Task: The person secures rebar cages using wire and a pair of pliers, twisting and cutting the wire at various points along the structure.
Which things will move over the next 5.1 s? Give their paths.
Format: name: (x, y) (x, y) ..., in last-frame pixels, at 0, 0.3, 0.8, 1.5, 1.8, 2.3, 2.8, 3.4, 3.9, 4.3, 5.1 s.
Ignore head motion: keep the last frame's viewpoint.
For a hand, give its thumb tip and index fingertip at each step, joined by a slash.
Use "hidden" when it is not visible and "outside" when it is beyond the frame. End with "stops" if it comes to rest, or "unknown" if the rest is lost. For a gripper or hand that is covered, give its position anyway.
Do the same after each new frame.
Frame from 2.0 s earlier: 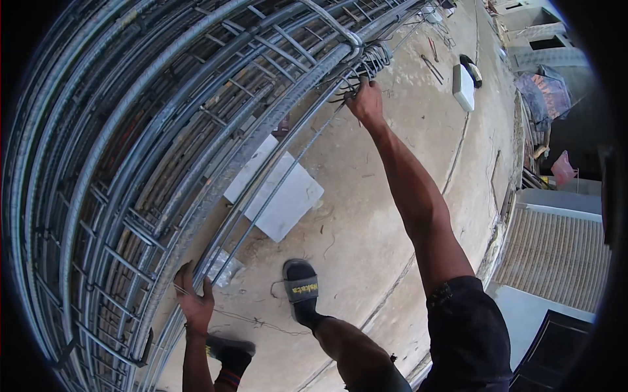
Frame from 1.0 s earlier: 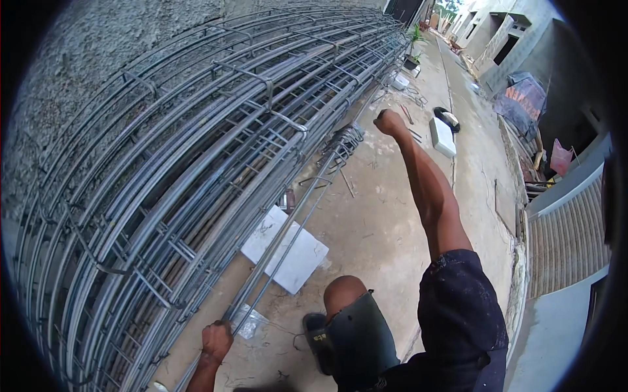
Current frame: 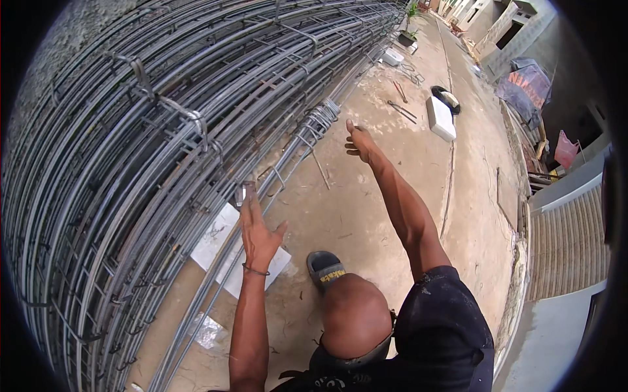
bundle of long steel rebar rods: (253, 211) (281, 177) (272, 186) (271, 188) (266, 186) (262, 191) (259, 189) (271, 167) (334, 123) (338, 114) (315, 156)
bunch of steel stirrups: (318, 122) (323, 121) (324, 122) (318, 125) (314, 124) (311, 126) (314, 124) (311, 122) (324, 116) (329, 112) (333, 114)
left hand: (283, 225)/(257, 196) (282, 197)/(258, 167) (276, 205)/(261, 192) (263, 191)/(262, 197) (258, 191)/(257, 198) (257, 195)/(258, 201) (257, 193)/(258, 201) (286, 150)/(277, 145) (328, 125)/(310, 101) (332, 124)/(311, 101) (330, 131)/(310, 98)
right hand: (344, 121)/(351, 128) (339, 116)/(342, 118) (342, 109)/(341, 111) (347, 104)/(322, 119) (340, 110)/(320, 116) (340, 109)/(320, 118) (344, 109)/(324, 113) (321, 125)/(323, 123) (340, 108)/(341, 106) (340, 109)/(341, 105) (341, 105)/(349, 101)

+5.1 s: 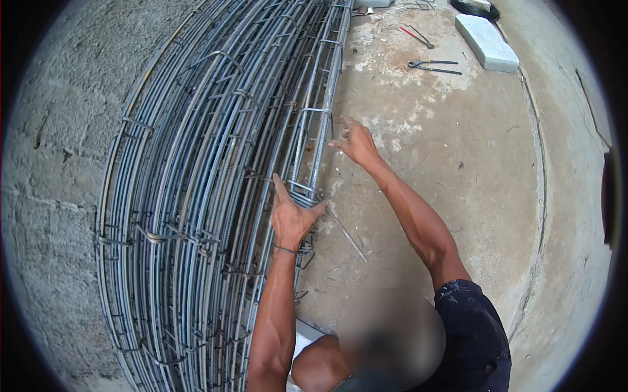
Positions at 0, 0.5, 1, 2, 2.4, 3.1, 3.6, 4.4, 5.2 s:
bunch of steel stirrups: (302, 199) (293, 216) (295, 214) (292, 218) (291, 225) (297, 204) (296, 207) (294, 240) (280, 285)
left hand: (322, 207)/(275, 181) (301, 257)/(276, 240) (297, 350)/(261, 339) (305, 312)/(267, 294) (319, 292)/(271, 266) (304, 315)/(271, 296) (324, 220)/(283, 197) (320, 245)/(285, 223) (300, 274)/(278, 256)
right hand: (328, 142)/(339, 124) (301, 242)/(316, 223) (296, 300)/(295, 274) (308, 223)/(310, 210) (308, 240)/(306, 226) (309, 208)/(306, 192) (318, 190)/(327, 187) (313, 232)/(312, 225) (295, 266)/(294, 258)

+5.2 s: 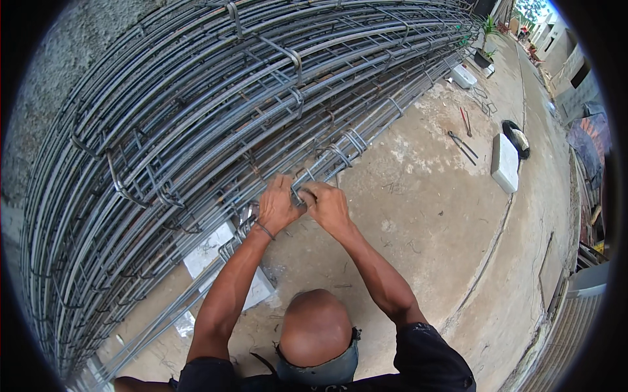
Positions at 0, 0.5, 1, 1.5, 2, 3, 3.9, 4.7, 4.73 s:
bundle of long steel rebar rods: (250, 230) (250, 230) (250, 230) (250, 230) (250, 230) (250, 230) (250, 230) (222, 272) (222, 272)
bunch of steel stirrups: (297, 196) (237, 251) (236, 252) (238, 245) (238, 245) (238, 245) (241, 243) (232, 243) (232, 243)
left hand: (298, 203)/(292, 176) (290, 241)/(258, 197) (277, 239)/(260, 206) (307, 195)/(297, 177) (333, 187)/(316, 154) (314, 204)/(298, 161) (231, 274)/(195, 252) (183, 339)/(163, 301) (181, 340)/(164, 304)
right hand: (308, 192)/(311, 184) (319, 184)/(320, 180) (292, 204)/(292, 198) (340, 154)/(341, 154) (327, 159)/(332, 154) (339, 155)/(344, 152) (257, 236)/(272, 211) (250, 259)/(262, 210) (251, 258)/(262, 210)

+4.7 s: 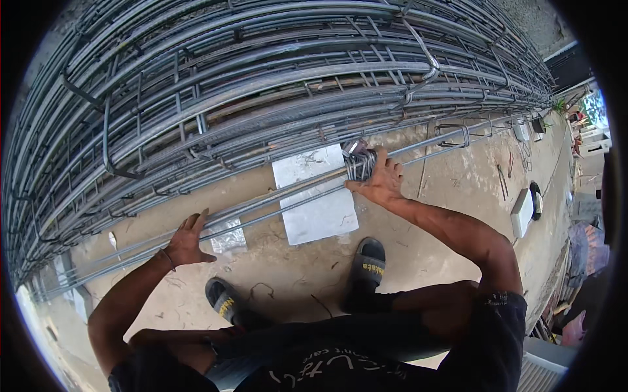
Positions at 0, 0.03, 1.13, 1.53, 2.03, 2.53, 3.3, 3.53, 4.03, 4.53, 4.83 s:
bundle of long steel rebar rods: (299, 191) (298, 191) (302, 192) (326, 182) (359, 170) (349, 169) (340, 173) (320, 182) (351, 169) (343, 171) (339, 171)
bunch of steel stirrups: (360, 166) (359, 165) (197, 232) (218, 226) (211, 224) stops
rectangular steel stirrup: hidden hidden hidden hidden (448, 136) (434, 139) (435, 141) (435, 141) (435, 141) (433, 140) (405, 154)
rectangular steel stirrup: hidden hidden hidden hidden hidden (426, 150) (405, 150) (372, 163) (358, 180) (345, 188) (340, 186)
left hand: (214, 258)/(206, 205) (210, 259)/(204, 209) (189, 247)/(188, 234) (197, 249)/(198, 225) (317, 260)/(318, 261) (429, 145)/(423, 150) (399, 152)/(398, 160) (374, 156)/(374, 166) (358, 167)/(360, 177) (328, 177)/(330, 186) unknown
right hand: (350, 188)/(380, 149) (350, 187)/(379, 149) (202, 241)/(213, 199) (260, 254)/(251, 229) (465, 139)/(466, 139) (435, 140)/(438, 142) (459, 134)/(461, 134) (460, 133)/(461, 133) (462, 134)/(464, 134) (440, 143)/(444, 141) (410, 157)/(411, 156)

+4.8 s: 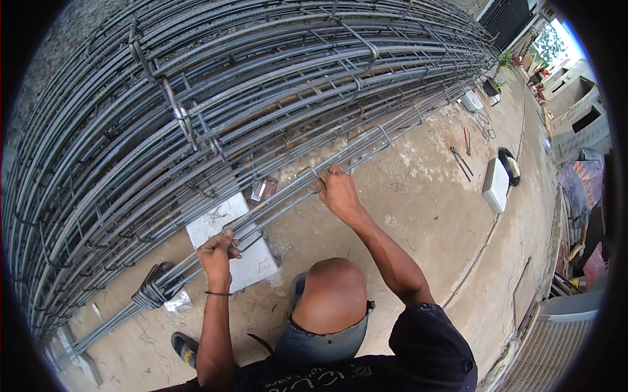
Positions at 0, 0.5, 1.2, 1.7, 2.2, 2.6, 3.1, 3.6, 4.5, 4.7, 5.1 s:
bundle of long steel rebar rods: (263, 213) (260, 214) (255, 216) (258, 212) (258, 216) (258, 216) (258, 216) (243, 222) (205, 252) (201, 250) (197, 259)
rectangular steel stirrup: (382, 136) (382, 136) (371, 144) (365, 147) stops
rectangular steel stirrup: (316, 180) (293, 193) (283, 192) (283, 190) (286, 193) (293, 193) (306, 181) (315, 176) stops
rectangular steel stirrup: (246, 235) (241, 234) (242, 230) (242, 230) (242, 230) (242, 230) (242, 230) (252, 220) (215, 236) (211, 235) (216, 245)
right hand: (319, 182)/(322, 180) (303, 187)/(310, 180) (368, 144)/(371, 144) (362, 148)/(368, 146) (335, 196)/(340, 187) (292, 202)/(303, 192) (294, 189)/(301, 181) (260, 222)/(263, 212) (230, 228)/(233, 221) (220, 227)/(225, 220) (232, 248)/(240, 236)

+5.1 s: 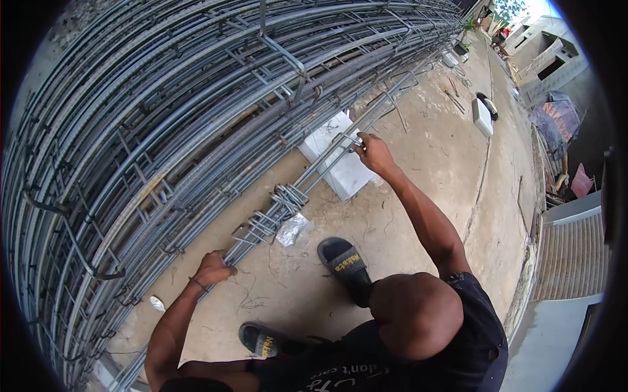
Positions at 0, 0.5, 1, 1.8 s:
bundle of long steel rebar rods: (322, 167) (342, 157) (337, 155) (351, 143)
left hand: (235, 272)/(228, 260) (299, 207)/(293, 187) (305, 183)/(298, 178) (318, 164)/(296, 178)
right hand: (357, 147)/(361, 136) (314, 172)/(308, 152) (328, 170)/(323, 170) (320, 169)/(318, 163)

